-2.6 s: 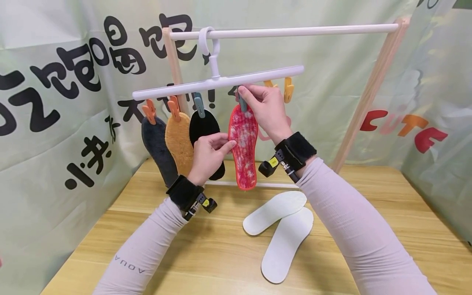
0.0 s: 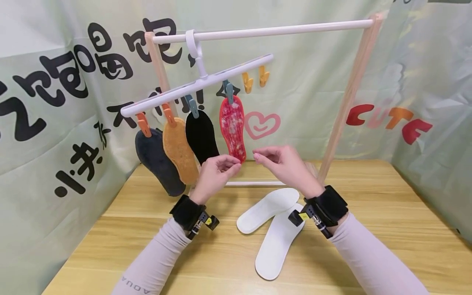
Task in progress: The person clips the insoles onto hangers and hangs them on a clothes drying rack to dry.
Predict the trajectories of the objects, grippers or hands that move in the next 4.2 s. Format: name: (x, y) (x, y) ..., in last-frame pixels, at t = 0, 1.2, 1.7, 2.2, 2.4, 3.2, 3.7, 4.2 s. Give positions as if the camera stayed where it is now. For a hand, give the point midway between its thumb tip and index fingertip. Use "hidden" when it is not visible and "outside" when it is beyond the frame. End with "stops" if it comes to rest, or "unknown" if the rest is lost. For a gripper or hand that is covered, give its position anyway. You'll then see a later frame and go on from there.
left hand: (244, 166) (261, 183) (262, 188) (263, 192) (263, 194) (261, 200) (261, 201) (261, 205)
right hand: (258, 157) (274, 194) (280, 200) (285, 206) (284, 207) (284, 211) (285, 214) (285, 215)

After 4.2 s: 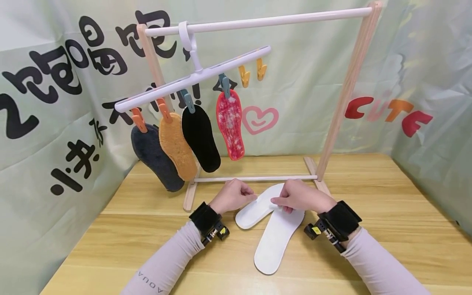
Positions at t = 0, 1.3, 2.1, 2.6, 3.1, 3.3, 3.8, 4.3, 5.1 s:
white insole: (263, 205) (265, 205) (264, 207) (264, 206) (265, 206) (265, 206) (263, 205) (265, 196) (265, 181)
left hand: (260, 198) (261, 202) (262, 206) (261, 204) (261, 204) (261, 203) (261, 201) (261, 196) (259, 185)
right hand: (284, 207) (286, 215) (283, 216) (283, 215) (283, 214) (283, 214) (283, 213) (282, 207) (281, 186)

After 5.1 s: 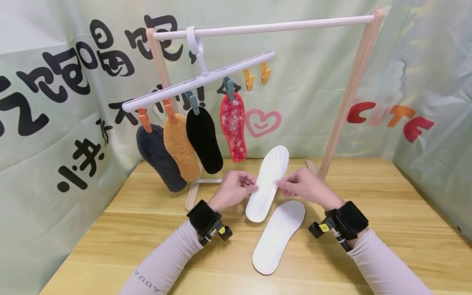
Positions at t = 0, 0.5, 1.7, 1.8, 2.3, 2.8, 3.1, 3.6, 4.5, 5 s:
white insole: (267, 184) (269, 179) (265, 180) (264, 178) (259, 167) (255, 156) (254, 154) (252, 149) (249, 144) (248, 145)
left hand: (261, 187) (261, 186) (260, 184) (260, 183) (256, 171) (251, 162) (250, 160) (248, 155) (246, 152) (245, 152)
right hand: (283, 189) (284, 179) (280, 179) (280, 176) (278, 146) (267, 114) (264, 100) (256, 82) (250, 75) (249, 80)

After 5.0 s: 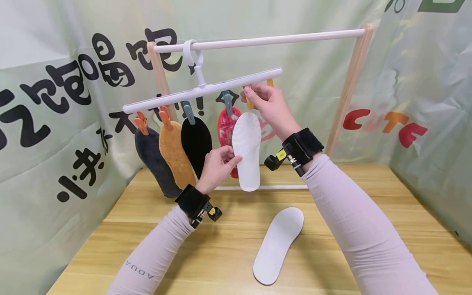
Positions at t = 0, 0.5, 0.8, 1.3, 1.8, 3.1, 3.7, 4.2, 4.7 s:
white insole: (247, 152) (248, 152) (250, 153) (252, 152) (250, 151) (249, 149) (256, 138) (253, 131) (253, 131)
left hand: (244, 159) (245, 159) (247, 159) (248, 159) (247, 157) (246, 157) (249, 159) (252, 165) (258, 178)
right hand: (247, 89) (247, 90) (251, 89) (250, 90) (250, 92) (247, 103) (264, 114) (276, 130) (281, 157)

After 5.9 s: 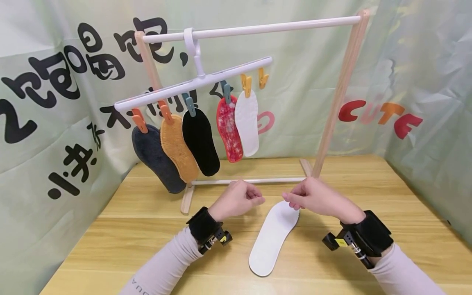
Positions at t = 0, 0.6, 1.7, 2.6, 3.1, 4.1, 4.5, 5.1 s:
white insole: (273, 237) (273, 237) (272, 235) (268, 227) (266, 216) (269, 197) (270, 195) (272, 194)
left hand: (268, 202) (269, 211) (269, 222) (268, 216) (265, 202) (263, 192) stops
right hand: (290, 204) (297, 219) (294, 230) (290, 221) (289, 212) (286, 192) (287, 189) (287, 186)

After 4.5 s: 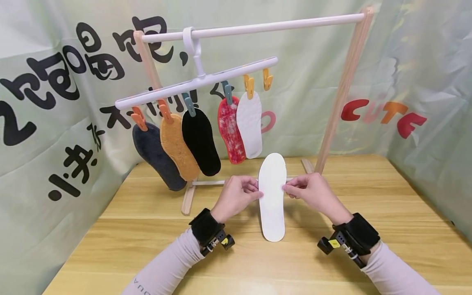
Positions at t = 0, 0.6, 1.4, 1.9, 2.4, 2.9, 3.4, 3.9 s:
white insole: (272, 197) (274, 196) (274, 195) (273, 184) (272, 172) (273, 165) (272, 158) (271, 154)
left hand: (265, 193) (267, 194) (268, 191) (268, 182) (266, 171) (267, 163) (266, 156) (265, 152)
right hand: (289, 191) (289, 188) (289, 188) (289, 176) (288, 151) (284, 118) (278, 90) (269, 77)

